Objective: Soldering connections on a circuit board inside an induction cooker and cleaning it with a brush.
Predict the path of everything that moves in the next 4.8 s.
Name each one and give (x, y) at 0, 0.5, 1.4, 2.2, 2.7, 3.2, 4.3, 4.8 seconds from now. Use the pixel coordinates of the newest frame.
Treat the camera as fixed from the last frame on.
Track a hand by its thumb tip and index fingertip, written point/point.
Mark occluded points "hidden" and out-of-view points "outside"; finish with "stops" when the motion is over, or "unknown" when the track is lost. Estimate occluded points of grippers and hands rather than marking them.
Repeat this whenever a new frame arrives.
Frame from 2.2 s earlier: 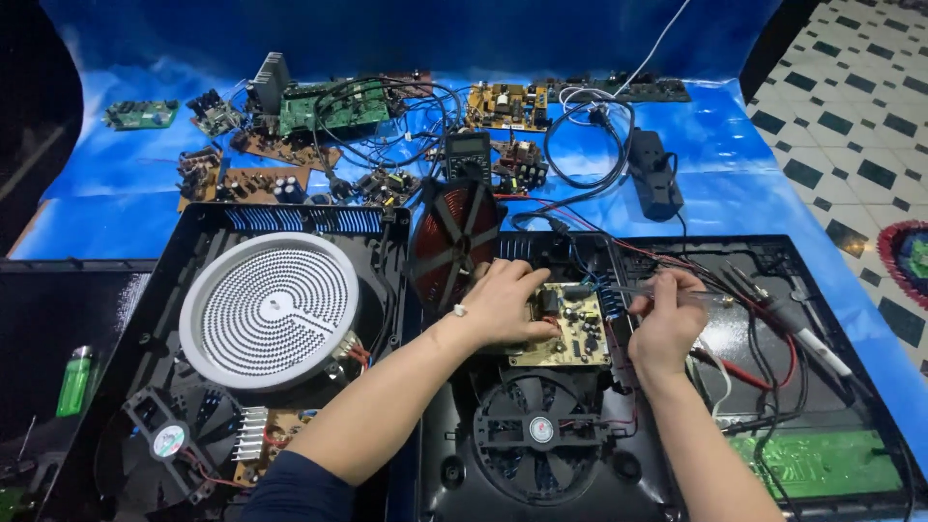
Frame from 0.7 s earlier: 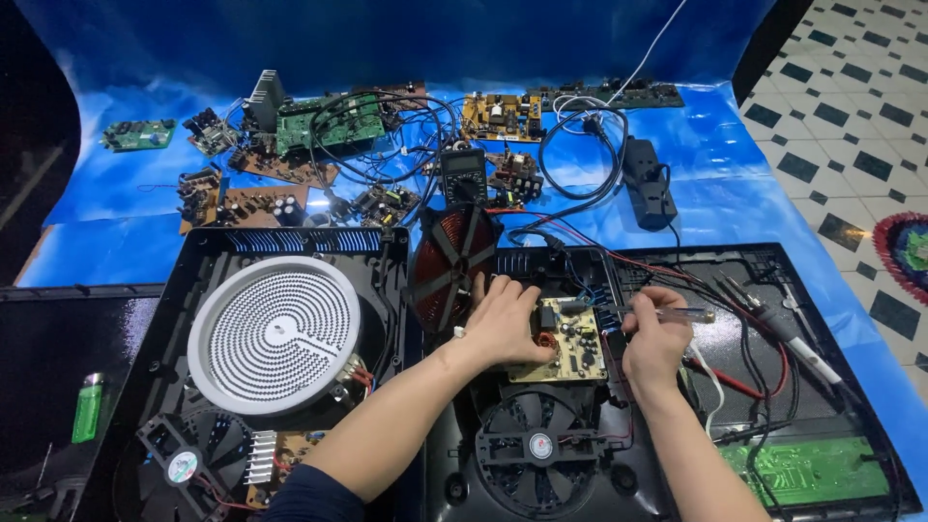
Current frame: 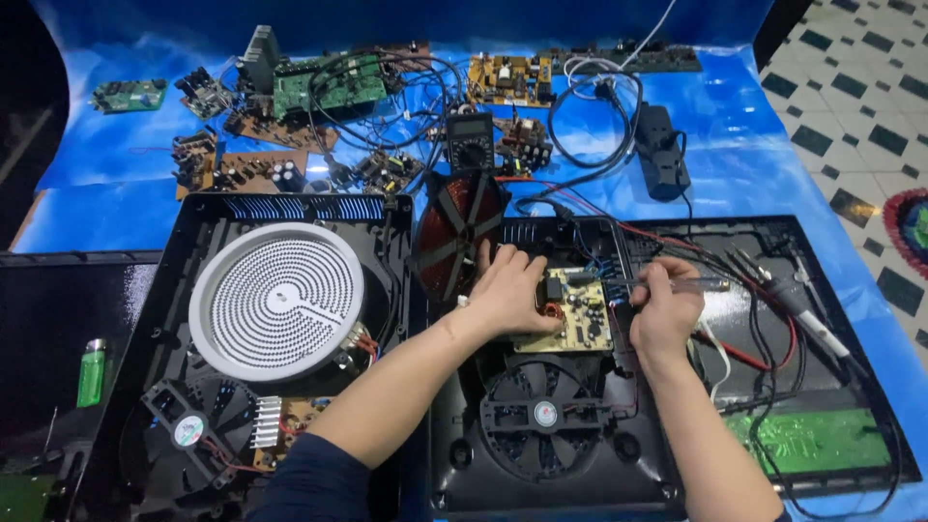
clear-handled screwdriver: (671, 284) (663, 281) (641, 270) (663, 274) (658, 278) (660, 283) (655, 279) (655, 268)
left hand: (557, 324)/(540, 262) (559, 328)/(540, 260) (512, 331)/(529, 290) (479, 338)/(501, 281) (477, 336)/(500, 284) (470, 309)/(483, 283) (518, 273)/(529, 260) (524, 270)/(534, 263)
right hand: (657, 267)/(663, 263) (650, 266)/(657, 261) (656, 254)/(654, 254) (656, 255)/(651, 255) (654, 258)/(650, 257) (661, 262)/(651, 261) (652, 260)/(648, 259) (620, 266)/(632, 260)

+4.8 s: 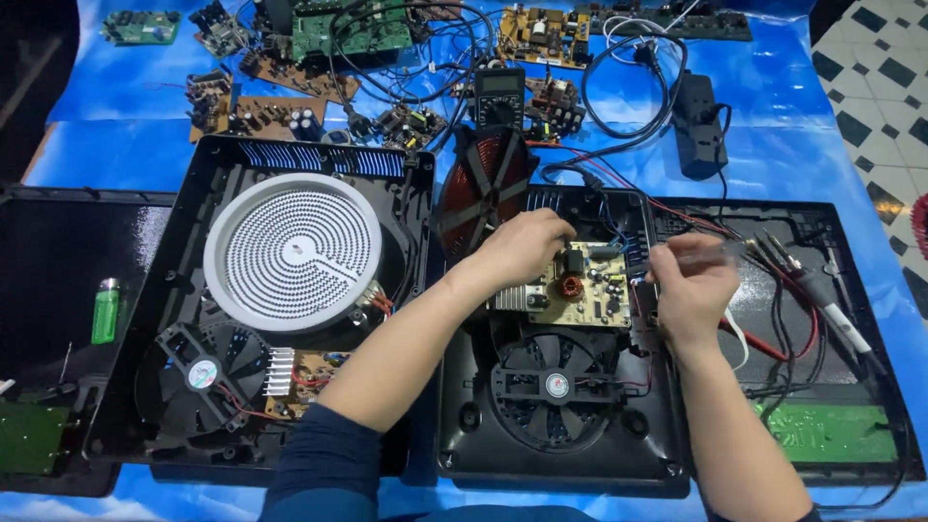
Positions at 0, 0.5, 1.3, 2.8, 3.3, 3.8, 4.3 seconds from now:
clear-handled screwdriver: (696, 254) (589, 266) (580, 258) (544, 249) stops
left hand: (557, 244)/(568, 237) (485, 299)/(504, 274) (536, 307)/(531, 258) (542, 276)/(540, 266) (547, 262)/(544, 259) (544, 262)/(533, 254) (559, 269)/(552, 257)
right hand: (658, 249)/(673, 244) (555, 273)/(558, 250) (552, 258)/(561, 247) (543, 235)/(564, 241) (541, 253)/(539, 246) (545, 241)/(564, 246) (545, 257)/(548, 243)

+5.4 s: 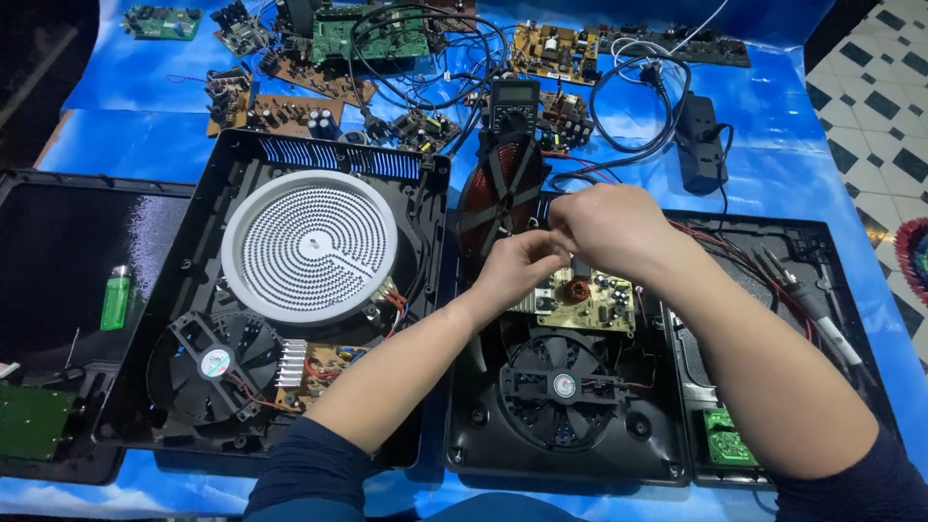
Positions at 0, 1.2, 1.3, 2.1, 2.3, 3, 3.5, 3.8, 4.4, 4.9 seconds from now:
clear-handled screwdriver: (566, 244) hidden hidden hidden hidden (566, 258) (566, 257) (565, 244) (571, 246) (674, 254)
left hand: (567, 263)/(570, 246) (570, 267)/(565, 248) (568, 266)/(565, 250) (563, 270)/(561, 254) (565, 264)/(564, 252) (562, 266)/(564, 256) (569, 270)/(560, 255) (564, 266)/(552, 255) (561, 270)/(558, 258) (547, 277)/(541, 274)
right hand: (571, 235)/(569, 234) (553, 229)/(577, 228) (564, 226)/(583, 234) (563, 242)/(569, 242) (564, 249)/(565, 248) (570, 253)/(564, 253) (568, 259)/(562, 250) (555, 259)/(548, 228) (548, 260)/(547, 246) (653, 254)/(658, 245)

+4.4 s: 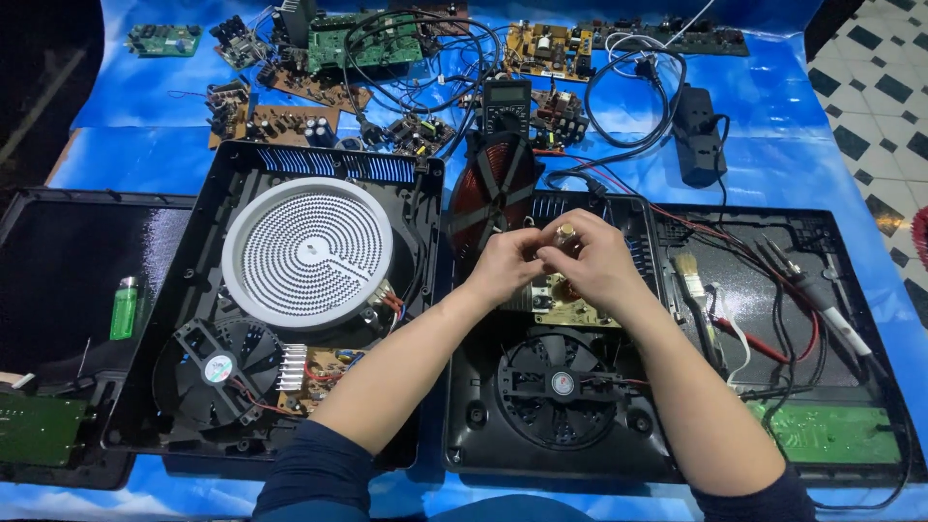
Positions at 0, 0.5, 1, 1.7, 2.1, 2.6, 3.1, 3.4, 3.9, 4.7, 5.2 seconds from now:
clear-handled screwdriver: (566, 241) (670, 245) (684, 305) (684, 309) (682, 309) (683, 310) (717, 306) (634, 292) (579, 274) (560, 263) hidden
left hand: (558, 265)/(555, 253) (545, 273)/(539, 271) (538, 263)/(537, 267) (541, 255)/(538, 254) (519, 254)/(521, 255) (513, 252)/(520, 255) (513, 249)/(524, 250) (526, 276)/(534, 266) (528, 288)/(538, 277) (544, 298)/(540, 294) (552, 302)/(554, 290)
right hand: (543, 256)/(541, 242) (649, 245)/(654, 236) (690, 296)/(696, 291) (689, 297)/(696, 291) (691, 296)/(696, 292) (689, 297)/(696, 292) (750, 293)/(739, 287) (607, 285)/(608, 280) (553, 283)/(559, 276) (543, 276)/(542, 271) (555, 264)/(581, 270)

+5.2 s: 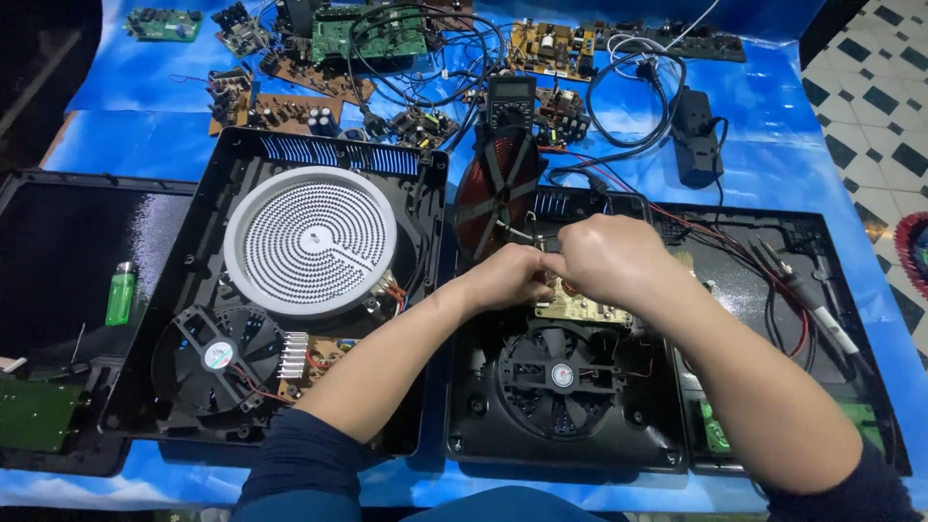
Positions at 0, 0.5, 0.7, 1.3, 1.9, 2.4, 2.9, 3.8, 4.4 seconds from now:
left hand: (549, 299)/(551, 287) (556, 285)/(557, 275) (557, 289)/(564, 273) (561, 296)/(564, 279) (563, 296)/(561, 275) (566, 294)/(563, 269) (564, 297)/(563, 280) stops
right hand: (555, 260)/(579, 267) (561, 268)/(563, 272) (558, 276)/(551, 273) (561, 275)/(582, 282) (533, 280)/(554, 271) (554, 277)/(571, 277) (562, 280)/(564, 268) (563, 285)/(557, 276) (558, 277)/(558, 265)

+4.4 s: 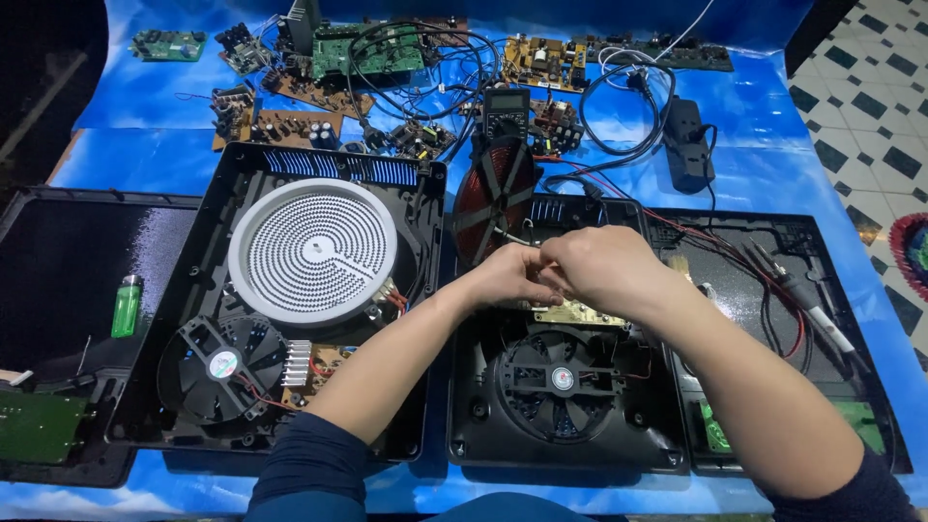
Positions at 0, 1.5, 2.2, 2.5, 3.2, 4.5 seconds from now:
clear-handled screwdriver: hidden (566, 263) (612, 263) (618, 263) (633, 263) (632, 262)
left hand: (561, 307)/(560, 286) (556, 298)/(555, 281) (535, 297)/(545, 288) (549, 294)/(555, 296) (557, 291)/(553, 287) (526, 279)/(540, 262)
right hand: (554, 280)/(555, 268) (548, 273)/(547, 251) (597, 253)/(630, 225) (603, 255)/(636, 223) (616, 254)/(651, 223) (618, 253)/(648, 228)

